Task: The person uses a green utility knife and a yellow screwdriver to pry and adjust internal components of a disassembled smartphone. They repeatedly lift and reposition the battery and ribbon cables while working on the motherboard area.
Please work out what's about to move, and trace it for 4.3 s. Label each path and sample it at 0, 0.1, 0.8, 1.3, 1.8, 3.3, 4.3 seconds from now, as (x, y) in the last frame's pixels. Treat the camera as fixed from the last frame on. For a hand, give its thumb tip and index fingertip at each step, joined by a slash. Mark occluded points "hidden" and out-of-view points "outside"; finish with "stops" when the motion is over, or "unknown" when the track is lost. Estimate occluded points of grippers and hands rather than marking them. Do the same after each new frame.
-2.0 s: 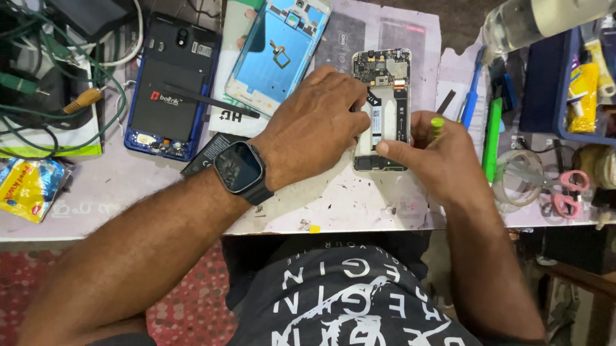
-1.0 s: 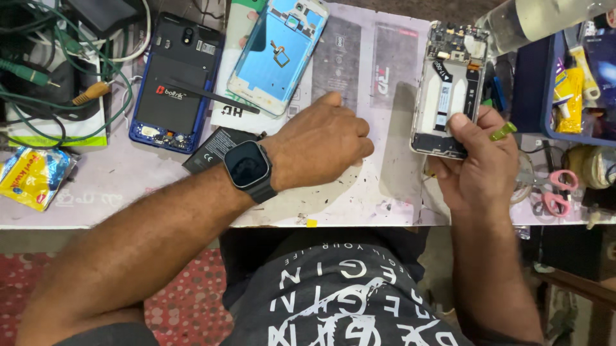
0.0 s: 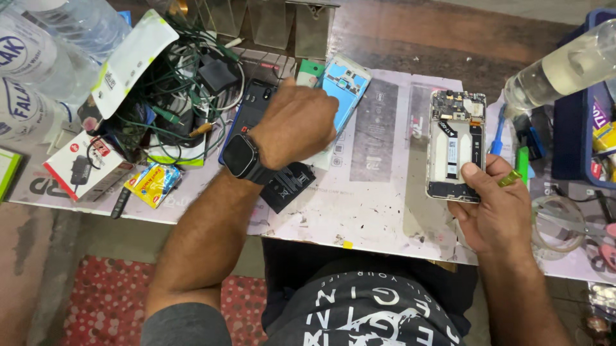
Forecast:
opened white smartphone with exposed circuit board: (456, 146) (456, 146) (396, 155) (393, 150) (397, 149) (431, 134) (428, 138)
metallic yellow-green screwdriver: (509, 178) (508, 178) (448, 186) (472, 184) (487, 162) (501, 110) (498, 117)
small black speaker module: (452, 192) (453, 193) (385, 193) (376, 183) (382, 184) (400, 181) (391, 182)
left hand: (325, 121)/(320, 123) (326, 113)/(321, 115) (385, 165)/(385, 142) (353, 185)/(379, 151) (360, 196)/(379, 152) (394, 164)/(403, 153) (392, 159)/(418, 151)
right hand: (470, 165)/(468, 163) (471, 169)/(467, 164) (414, 188)/(404, 181) (482, 170)/(457, 182) (454, 161)/(447, 166) (459, 103)/(476, 94) (465, 112)/(474, 98)

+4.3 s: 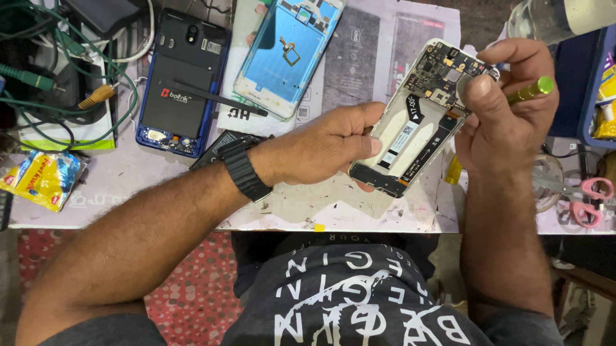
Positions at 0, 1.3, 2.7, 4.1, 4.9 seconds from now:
opened white smartphone with exposed circuit board: (424, 117) (420, 115) (415, 121) (388, 112) (394, 118)
metallic yellow-green screwdriver: (523, 94) (519, 94) (515, 94) (416, 158) (416, 158)
green utility knife: hidden hidden hidden (521, 122) (552, 227)
small black speaker module: (377, 181) (373, 177) (376, 185) (356, 169) (346, 183)
left hand: (377, 144)/(408, 131) (371, 139)/(408, 125) (381, 145)/(411, 125) (381, 97)/(409, 105) (374, 108)/(421, 109)
right hand: (481, 86)/(490, 62) (475, 83)/(485, 60) (467, 80)/(480, 71) (507, 137)/(535, 112) (536, 240)/(512, 211)

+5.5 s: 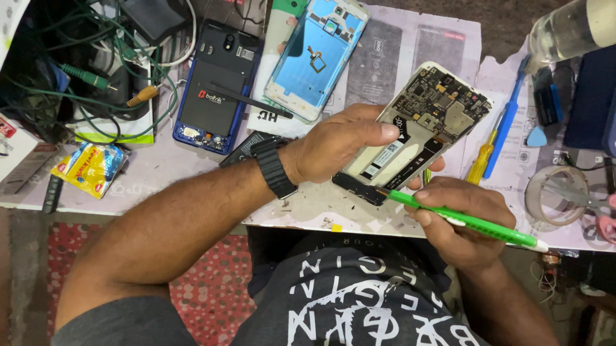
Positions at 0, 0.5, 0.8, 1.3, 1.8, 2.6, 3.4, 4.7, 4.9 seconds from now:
opened white smartphone with exposed circuit board: (414, 133) (414, 130) (409, 126) (408, 129) (409, 129) (404, 121) (396, 110) stops
green utility knife: (462, 219) (462, 215) (450, 238) (457, 193) (456, 185) (477, 209) (470, 216) (420, 210) (403, 195)
small black speaker module: (359, 189) (360, 187) (359, 184) (356, 186) (358, 185) (361, 181) (363, 175) stops
left hand: (393, 129)/(431, 141) (393, 126)/(429, 137) (390, 121)/(431, 124) (389, 123)/(416, 135) (393, 123)/(417, 137) (387, 107)/(423, 119) (380, 93)/(422, 98) (381, 93)/(399, 109) (379, 96)/(401, 105)
right hand: (422, 207)/(423, 193) (423, 205)/(423, 191) (412, 213)/(414, 202) (430, 191)/(424, 179) (430, 186)/(425, 175) (448, 199)/(451, 189) (440, 205)/(443, 195) (375, 196)/(405, 185) (372, 190)/(399, 181)

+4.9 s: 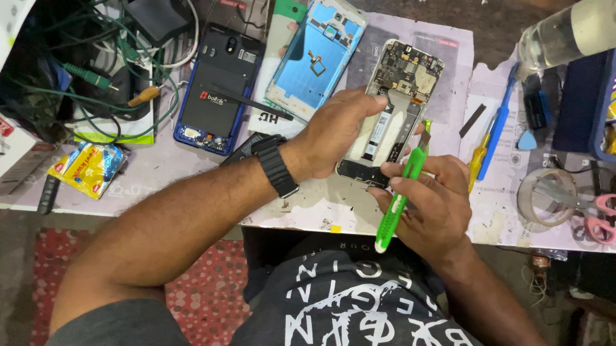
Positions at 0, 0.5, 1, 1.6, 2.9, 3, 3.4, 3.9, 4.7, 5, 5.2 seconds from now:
opened white smartphone with exposed circuit board: (390, 113) (391, 114) (386, 124) (385, 138) (382, 161) (382, 161) (382, 161) (382, 161) (388, 146) stops
green utility knife: (401, 194) (428, 201) (480, 192) (508, 181) (363, 134) (352, 121) (398, 109) (543, 176) (529, 147) stops
small black speaker module: (363, 174) (381, 175) (430, 161) (443, 138) (318, 114) (307, 104) (314, 96) stops
left hand: (379, 99)/(399, 108) (379, 101)/(399, 115) (381, 120)/(381, 134) (387, 132)/(387, 61) outside outside outside/(326, 6) (397, 136)/(408, 117) (356, 189)/(366, 155) stops
right hand: (371, 190)/(399, 180) (391, 192)/(432, 179) (441, 181)/(493, 167) (463, 154)/(478, 149) (335, 121)/(351, 104) (327, 111)/(341, 91) (361, 100)/(379, 80) (543, 174)/(532, 153) (413, 115)/(428, 92) (408, 113)/(423, 103) (403, 111)/(428, 104)

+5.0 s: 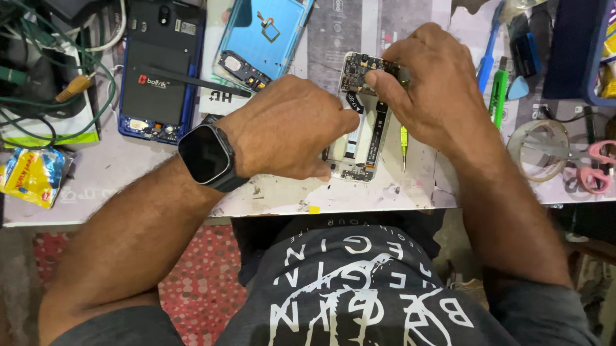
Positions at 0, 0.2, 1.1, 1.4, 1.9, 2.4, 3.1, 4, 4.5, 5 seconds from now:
opened white smartphone with exposed circuit board: (364, 117) (363, 118) (383, 83) (366, 76) (363, 73) (365, 71) (359, 69) (372, 62) (379, 59) (388, 59)
green utility knife: (498, 98) (498, 98) (498, 98) (498, 98) (498, 98) (498, 98) (498, 98) (515, 105) (548, 149) (443, 168)
left hand: (324, 172)/(330, 132) (324, 172)/(328, 132) (373, 135)/(407, 67) (363, 117)/(384, 63) (364, 118)/(381, 59) (367, 124)/(378, 66) (362, 112)/(373, 71) (363, 88)/(382, 69) (361, 92)/(382, 72) (366, 98)/(387, 77)
right hand: (376, 79)/(393, 64) (370, 77)/(398, 65) (437, 26)/(445, 3) (437, 105)/(450, 100) (379, 142)/(390, 131) (380, 134)/(389, 126) (515, 107)/(530, 92) (501, 111)/(524, 72) (530, 157)/(556, 113) (380, 166)/(443, 140)

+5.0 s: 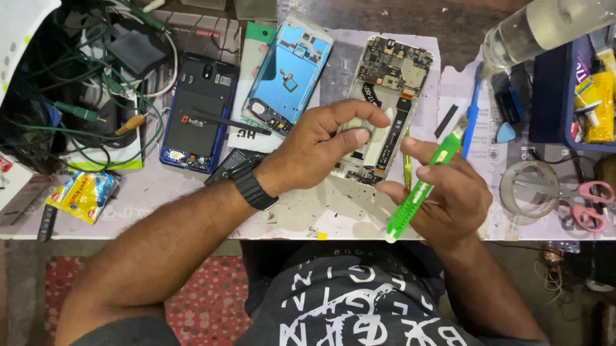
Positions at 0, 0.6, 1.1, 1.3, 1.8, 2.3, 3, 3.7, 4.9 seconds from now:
opened white smartphone with exposed circuit board: (384, 110) (378, 110) (381, 112) (383, 111) (388, 108) (392, 108) (386, 107) (354, 102) (356, 102)
green utility knife: (424, 185) (412, 181) (414, 179) (416, 184) (415, 186) (414, 191) (403, 190) (411, 224) (363, 195)
left hand: (367, 138)/(383, 123) (375, 168)/(379, 120) (373, 173)/(380, 125) (373, 174)/(379, 127) (373, 176)/(380, 130) (369, 153)/(380, 134) (363, 152)/(376, 133) (355, 131)/(362, 106) (353, 133)/(366, 105)
right hand: (379, 194)/(429, 171) (377, 174)/(417, 159) (380, 174)/(415, 154) (381, 176)/(419, 159) (380, 179)/(422, 165) (384, 180)/(422, 169) (378, 183)/(415, 166) (392, 199)/(415, 195) (355, 168)/(365, 167)

